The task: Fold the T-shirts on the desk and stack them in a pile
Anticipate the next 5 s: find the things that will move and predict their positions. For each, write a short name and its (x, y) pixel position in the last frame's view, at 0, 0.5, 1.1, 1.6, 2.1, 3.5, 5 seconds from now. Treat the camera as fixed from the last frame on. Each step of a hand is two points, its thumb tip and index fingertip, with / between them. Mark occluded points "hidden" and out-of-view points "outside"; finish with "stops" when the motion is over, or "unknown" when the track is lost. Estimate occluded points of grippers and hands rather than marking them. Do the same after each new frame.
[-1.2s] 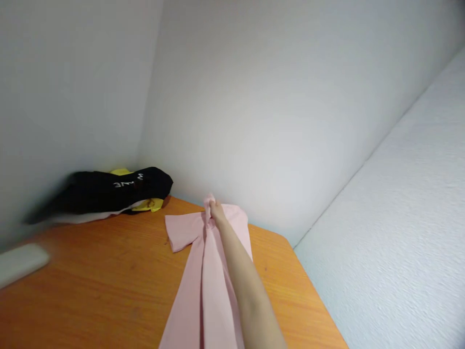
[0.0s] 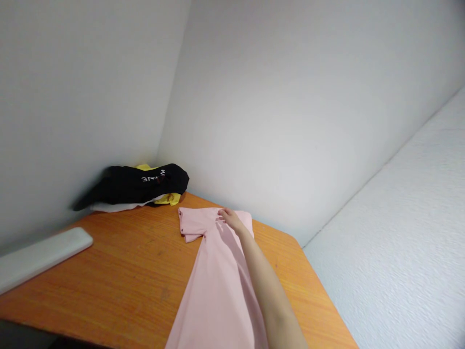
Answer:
pink T-shirt: (218, 286) (220, 303) (220, 296) (220, 321) (220, 332) (231, 296) (218, 238)
right hand: (220, 211)/(218, 214) (239, 240)/(240, 232) outside outside outside (279, 326)/(277, 340) (215, 207)/(213, 206)

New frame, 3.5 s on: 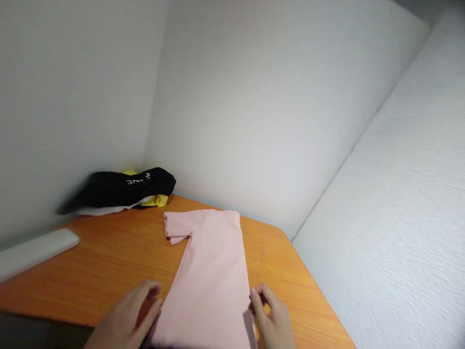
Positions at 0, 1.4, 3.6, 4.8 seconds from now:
pink T-shirt: (211, 276) (205, 235) (223, 238) (209, 254)
right hand: (252, 294)/(252, 309) (202, 207)/(200, 206) (198, 243)/(200, 229) (206, 247)/(213, 230)

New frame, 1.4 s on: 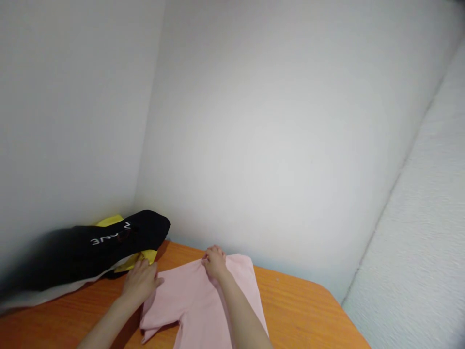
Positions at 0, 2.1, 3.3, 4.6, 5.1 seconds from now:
pink T-shirt: (211, 315) (239, 332) outside outside outside
right hand: (206, 260)/(203, 259) outside/(200, 314) outside/(220, 317) (234, 325)/(236, 301) (239, 319)/(247, 295)

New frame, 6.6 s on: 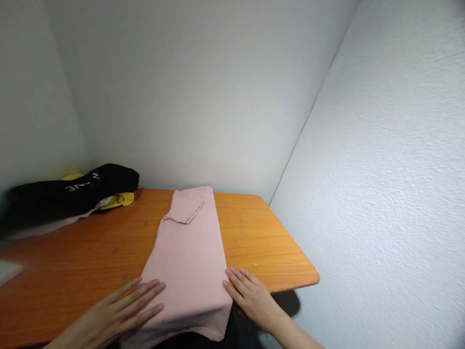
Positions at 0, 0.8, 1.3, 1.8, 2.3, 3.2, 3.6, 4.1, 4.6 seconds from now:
pink T-shirt: (189, 260) (186, 273) (182, 282) (189, 268) (192, 255) (191, 256) (201, 260) (208, 252) (268, 244)
left hand: (136, 322)/(160, 310) (123, 340)/(148, 333) unknown
right hand: (239, 299)/(224, 285) (222, 317)/(204, 320) outside/(217, 321) (236, 243)/(225, 247) (222, 220)/(221, 222) unknown

